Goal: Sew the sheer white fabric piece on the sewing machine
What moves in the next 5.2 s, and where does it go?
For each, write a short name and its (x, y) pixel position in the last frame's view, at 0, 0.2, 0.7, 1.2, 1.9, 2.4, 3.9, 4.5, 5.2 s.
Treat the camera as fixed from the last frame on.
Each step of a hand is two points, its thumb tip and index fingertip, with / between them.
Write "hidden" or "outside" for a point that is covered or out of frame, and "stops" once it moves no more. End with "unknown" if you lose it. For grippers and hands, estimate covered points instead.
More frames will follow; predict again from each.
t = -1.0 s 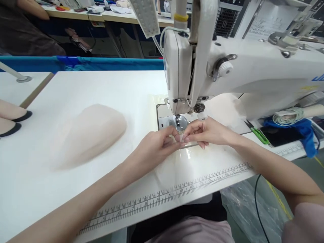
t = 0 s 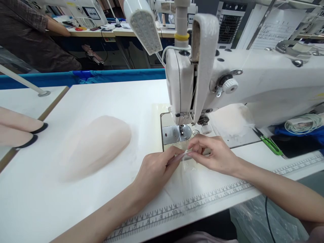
sheer white fabric piece: (184, 171) (184, 174) (182, 180) (184, 157) (190, 160) (189, 155) (190, 155) (189, 141) (186, 151)
left hand: (181, 155)/(182, 157) (181, 156)/(182, 158) (181, 158)/(182, 161) (180, 152)/(179, 142) (185, 157)/(188, 147) (187, 154)/(186, 141) (181, 161)/(180, 165) (189, 146)/(179, 156) (179, 164)/(190, 155)
right hand: (189, 154)/(188, 152) (189, 157)/(186, 154) (196, 167)/(191, 174) (187, 142)/(185, 146) (194, 142)/(187, 141) (193, 139)/(189, 134) (202, 155)/(203, 160) (197, 137)/(191, 139) (195, 153)/(195, 159)

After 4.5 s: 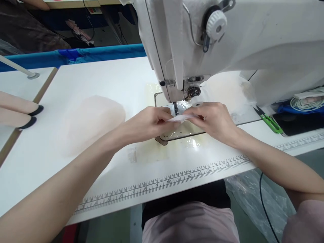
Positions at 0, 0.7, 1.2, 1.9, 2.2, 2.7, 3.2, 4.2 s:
sheer white fabric piece: (181, 119) (179, 129) (179, 123) (179, 116) (180, 117) (178, 126) (178, 120) (176, 118)
left hand: (180, 123)/(171, 134) (172, 141)/(183, 133) (171, 129)/(181, 122) (172, 117)/(178, 119) (175, 116)/(174, 126) (173, 131)/(179, 125) (171, 124)/(178, 119) (170, 122)/(177, 118)
right hand: (190, 115)/(184, 117) (188, 131)/(188, 137) (187, 121)/(183, 125) (182, 112)/(181, 114) (180, 115)/(181, 116) (186, 122)/(182, 127) (184, 118)/(182, 122) (183, 119)/(180, 118)

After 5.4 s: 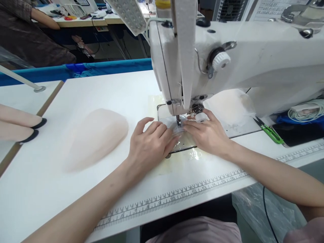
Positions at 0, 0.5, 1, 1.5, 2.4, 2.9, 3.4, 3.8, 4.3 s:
sheer white fabric piece: (180, 129) (179, 133) (181, 131) (180, 128) (183, 139) (183, 139) (181, 133) (179, 128) (177, 125)
left hand: (176, 135)/(174, 132) (173, 134)/(178, 131) (181, 143)/(182, 131) (181, 142)/(182, 130) (179, 149)/(184, 138) (177, 151)/(184, 140) (176, 145)/(183, 135) (176, 144)/(182, 134) (180, 145)/(180, 132)
right hand: (194, 128)/(184, 129) (187, 133)/(187, 138) (187, 133)/(184, 124) (186, 133)/(183, 124) (190, 140)/(187, 144) (189, 141)/(187, 146) (189, 134)/(183, 137) (187, 135)/(183, 136) (185, 134)/(184, 131)

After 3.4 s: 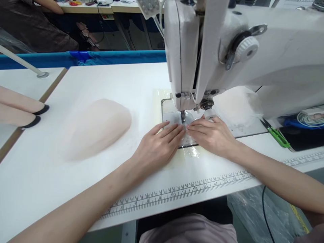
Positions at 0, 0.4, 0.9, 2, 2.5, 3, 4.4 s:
sheer white fabric piece: (185, 130) (184, 124) (181, 121) (180, 148) (170, 156) (178, 152) (185, 155)
left hand: (179, 141)/(187, 132) (179, 140)/(186, 131) (183, 141)/(183, 129) (176, 137)/(171, 133) (160, 131)/(153, 131) (173, 136)/(173, 139) (180, 140)/(184, 139)
right hand: (193, 131)/(187, 134) (192, 132)/(187, 132) (189, 131)/(187, 128) (198, 139)/(191, 149) (201, 146)/(182, 150) (187, 142)/(176, 126) (188, 140)/(184, 135)

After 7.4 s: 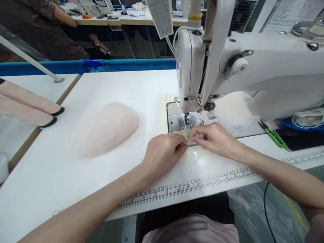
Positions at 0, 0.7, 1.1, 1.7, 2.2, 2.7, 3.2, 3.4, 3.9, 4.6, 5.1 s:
sheer white fabric piece: (192, 154) (194, 147) (195, 143) (192, 139) (192, 137) (192, 136) (192, 136) (192, 136) (193, 127) (191, 135) (191, 135)
left hand: (184, 143)/(184, 147) (191, 148)/(193, 141) (190, 146)/(193, 139) (189, 140)/(191, 133) (191, 139)/(191, 130) (190, 138)/(191, 129) (188, 138)/(192, 130) (185, 141)/(192, 130) (188, 124)/(191, 129) (185, 141)/(195, 136) (187, 142)/(193, 134)
right hand: (193, 138)/(193, 143) (193, 134)/(190, 128) (196, 125)/(198, 118) (194, 132)/(191, 125) (195, 128)/(190, 121) (196, 128)/(190, 120) (197, 135)/(196, 132) (200, 139)/(200, 140) (198, 126)/(196, 126) (200, 135)/(194, 139) (199, 133)/(194, 137)

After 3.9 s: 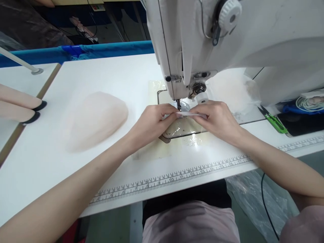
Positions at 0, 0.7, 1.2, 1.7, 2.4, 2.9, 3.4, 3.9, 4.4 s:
sheer white fabric piece: (184, 115) (184, 125) (183, 125) (182, 118) (181, 116) (181, 115) (180, 113) (181, 111) (183, 119)
left hand: (178, 113)/(183, 118) (176, 132)/(187, 126) (178, 132)/(186, 123) (178, 125)/(182, 115) (178, 128)/(182, 118) (180, 127)/(181, 116) (179, 125)/(183, 116) (178, 125)/(181, 117) (165, 117)/(167, 107)
right hand: (190, 115)/(188, 115) (192, 124)/(187, 129) (191, 122)/(187, 127) (188, 116)/(184, 117) (186, 120)/(183, 118) (186, 119)/(183, 115) (187, 117)/(182, 113) (187, 117)/(182, 112) (191, 113)/(192, 114)

